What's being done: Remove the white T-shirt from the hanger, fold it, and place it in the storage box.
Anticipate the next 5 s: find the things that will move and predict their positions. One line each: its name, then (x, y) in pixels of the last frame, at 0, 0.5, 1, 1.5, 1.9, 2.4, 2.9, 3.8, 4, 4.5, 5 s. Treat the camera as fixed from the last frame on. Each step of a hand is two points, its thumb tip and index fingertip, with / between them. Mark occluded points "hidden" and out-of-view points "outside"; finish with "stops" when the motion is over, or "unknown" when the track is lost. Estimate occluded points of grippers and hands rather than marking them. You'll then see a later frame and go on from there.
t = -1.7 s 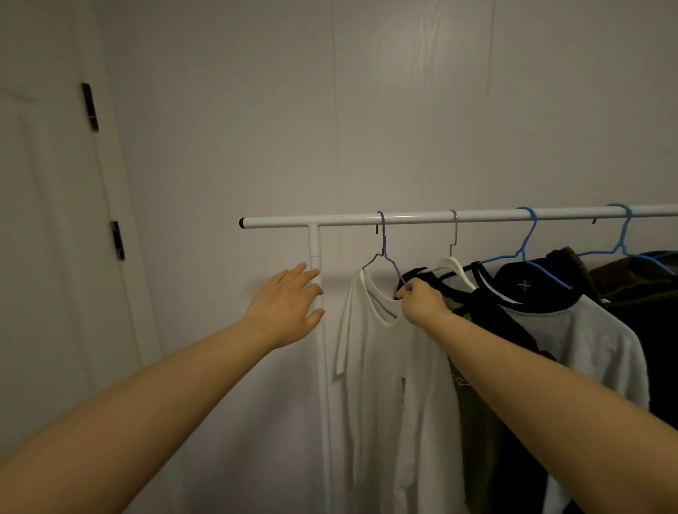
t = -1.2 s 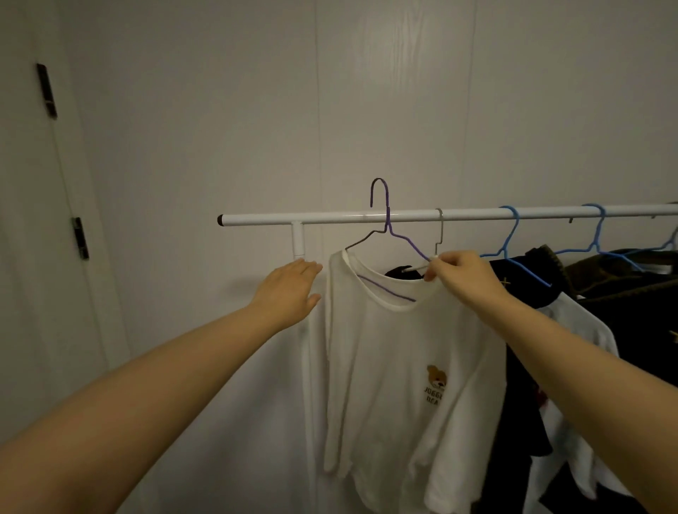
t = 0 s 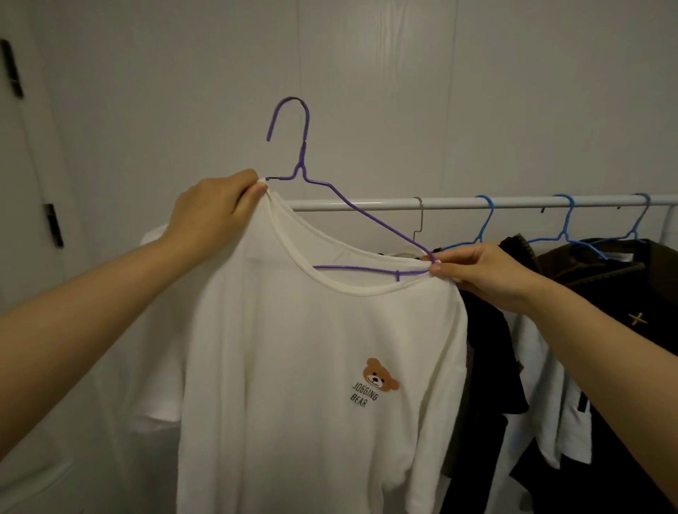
white T-shirt with bear print: (312, 376) (247, 366) (240, 374) (212, 387) (201, 391) (224, 405) (241, 411) outside outside hidden hidden
purple wire hanger: (309, 207) (318, 212) (383, 216) (380, 235) (341, 257) (318, 269) (318, 271) (318, 271) hidden hidden hidden
left hand: (260, 183)/(249, 197) (274, 194)/(262, 209) (236, 224)/(232, 240) (232, 237)/(225, 254) (230, 239)/(224, 255) (252, 240)/(244, 258) (257, 219)/(256, 238) (558, 403)/(535, 411) outside unknown
right hand: (433, 271)/(422, 264) (392, 223)/(377, 221) (459, 225)/(446, 243) (434, 252)/(415, 258) (386, 279)/(370, 267) (329, 288)/(320, 268) (311, 390)/(309, 384) outside unknown

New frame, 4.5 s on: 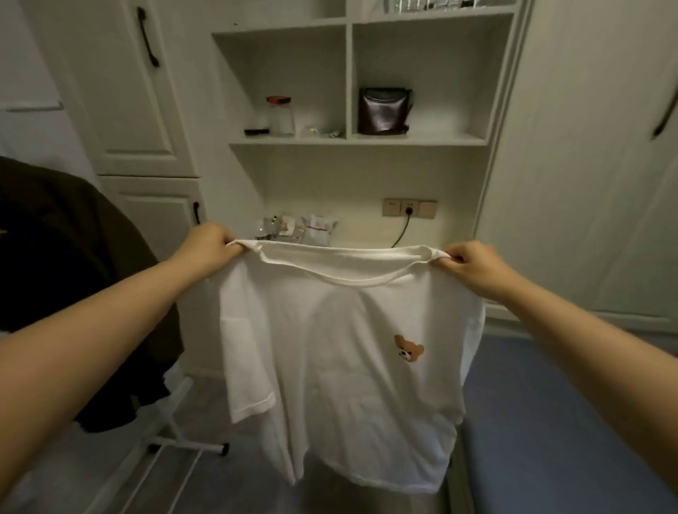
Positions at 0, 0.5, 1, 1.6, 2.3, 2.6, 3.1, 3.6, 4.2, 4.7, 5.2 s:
white T-shirt with bear print: (355, 360) (433, 335) (488, 363) (511, 380) (503, 348) (504, 354) (551, 394) (592, 462) (598, 508) (624, 510) outside
left hand: (244, 243)/(232, 259) (360, 232)/(367, 239) (431, 248)/(438, 258) (503, 260)/(500, 271) (521, 255)/(510, 262) (534, 258)/(521, 264) (599, 313)/(586, 310) (634, 391)/(628, 393) (650, 448)/(649, 451) (657, 492)/outside (631, 506)/(650, 509)
right hand: (432, 255)/(442, 275) (538, 269)/(547, 290) (617, 341)/(609, 364) outside/(677, 396) (623, 367)/(622, 383) (632, 377)/(634, 396) outside outside outside outside outside

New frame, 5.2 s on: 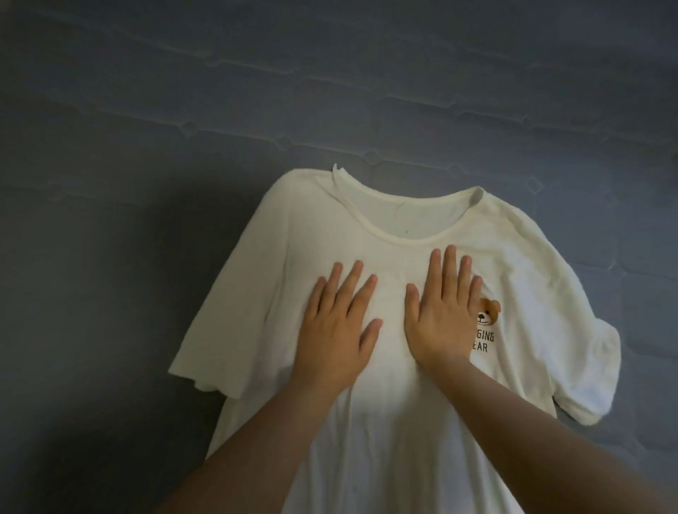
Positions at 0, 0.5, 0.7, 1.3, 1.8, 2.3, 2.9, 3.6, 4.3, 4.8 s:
white T-shirt with bear print: (392, 355) (359, 409) (350, 412) (309, 407) (290, 410) (285, 416) (380, 415) (370, 395) (364, 391) (389, 396)
left hand: (376, 316)/(370, 275) (190, 373)/(175, 377) (201, 369)/(188, 392) (91, 342)/(81, 337) (155, 353)/(152, 385) (95, 329)/(97, 315) (353, 424)/(359, 406) (249, 334)/(283, 324) (269, 349)/(262, 374) (302, 386)/(299, 393)
right hand: (418, 286)/(443, 255) (242, 253)/(177, 205) (233, 259)/(217, 258) (166, 241)/(135, 226) (105, 242)/(104, 243) (94, 195)/(70, 191) (379, 266)/(389, 297) (281, 185)/(291, 200) (257, 254)/(264, 212) (312, 390)/(303, 346)

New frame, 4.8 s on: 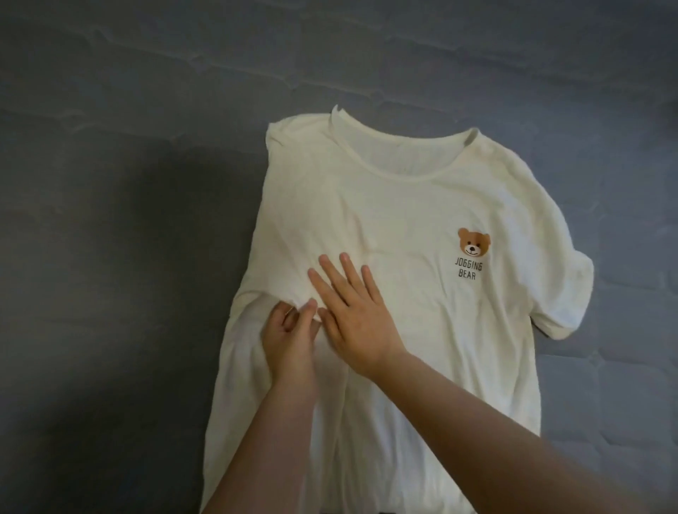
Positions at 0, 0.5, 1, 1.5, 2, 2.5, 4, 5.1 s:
white T-shirt with bear print: (392, 313) (396, 318) (420, 315) (482, 325) (497, 329) (478, 327) (465, 339) (410, 318)
left hand: (315, 304)/(313, 309) (412, 318)/(426, 332) (564, 255)/(578, 220) (587, 253)/(584, 249) (643, 229)/(664, 238) (612, 257)/(613, 232) (640, 236)/(648, 233) (460, 218)/(450, 218)
right hand: (324, 308)/(316, 271) (536, 325)/(557, 313) (584, 294)/(548, 299) (621, 297)/(644, 299) (653, 308)/(670, 308) (600, 288)/(558, 291) (586, 286)/(582, 292) (494, 341)/(479, 309)

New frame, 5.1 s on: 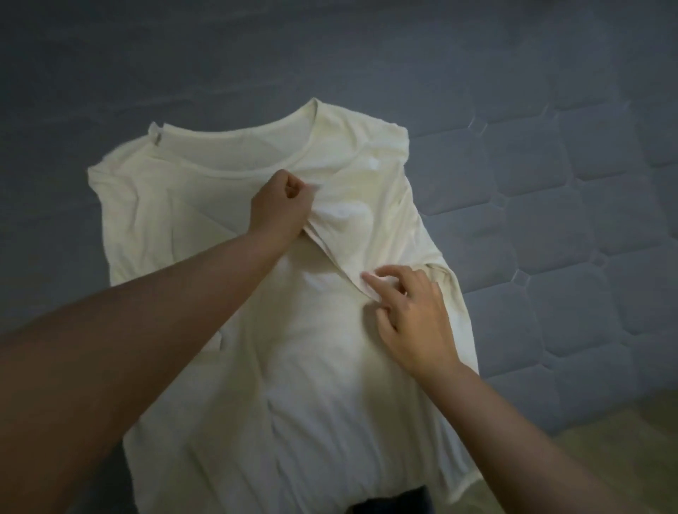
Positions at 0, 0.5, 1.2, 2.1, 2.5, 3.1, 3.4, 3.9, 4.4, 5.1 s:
white T-shirt with bear print: (297, 313) (288, 314) (294, 319) (311, 422) (317, 426) (318, 451) (319, 430) (279, 346) (292, 332) (284, 339)
left hand: (313, 192)/(308, 195) (229, 212)/(242, 184) (138, 198)/(113, 173) (153, 509)/(179, 453) outside (175, 424)/(182, 393) (164, 397)/(149, 379) (83, 261)/(59, 250) (194, 289)/(168, 256) (256, 421)/(219, 386)
right hand: (386, 304)/(368, 276) (379, 230)/(360, 185) (365, 148)/(359, 128) (451, 410)/(448, 416) (480, 471)/(432, 478) (435, 357)/(403, 315) (419, 327)/(398, 301) (386, 207)/(366, 163) (329, 242)/(338, 201) (416, 361)/(429, 318)

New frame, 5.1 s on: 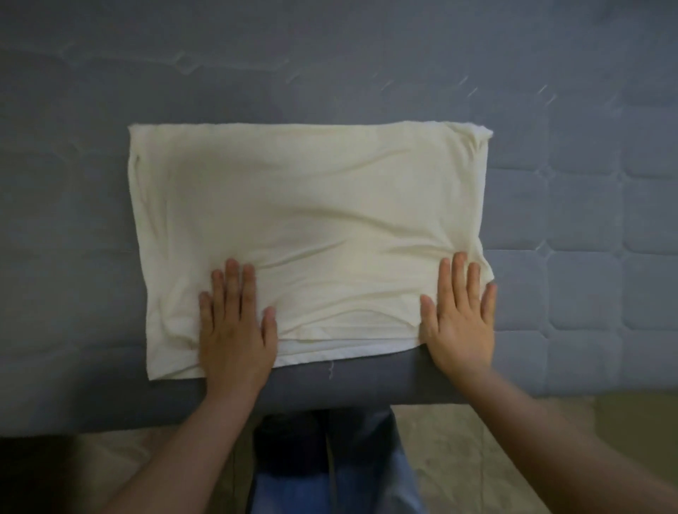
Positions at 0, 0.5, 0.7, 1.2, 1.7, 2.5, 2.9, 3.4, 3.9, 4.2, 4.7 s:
white T-shirt with bear print: (312, 244) (304, 243) (304, 243) (291, 240) (224, 256) (219, 261) (193, 255) (172, 245) (253, 264) (255, 253) (273, 257)
left hand: (269, 310)/(243, 270) (472, 335)/(487, 284) (461, 302)/(476, 312) (401, 302)/(404, 255) (222, 331)/(207, 305) (154, 334)/(155, 354) (115, 317)/(99, 313) outside (98, 186)/(90, 173) (249, 284)/(257, 244) (198, 261)/(173, 214)
right hand: (429, 295)/(452, 261) (453, 145)/(474, 102) (449, 137)/(462, 122) (407, 96)/(413, 75) (202, 125)/(203, 129) (156, 155)/(174, 113) (162, 130)/(177, 109) (326, 198)/(335, 155) (364, 194)/(388, 175) (268, 262)/(259, 213) (348, 246)/(371, 200)

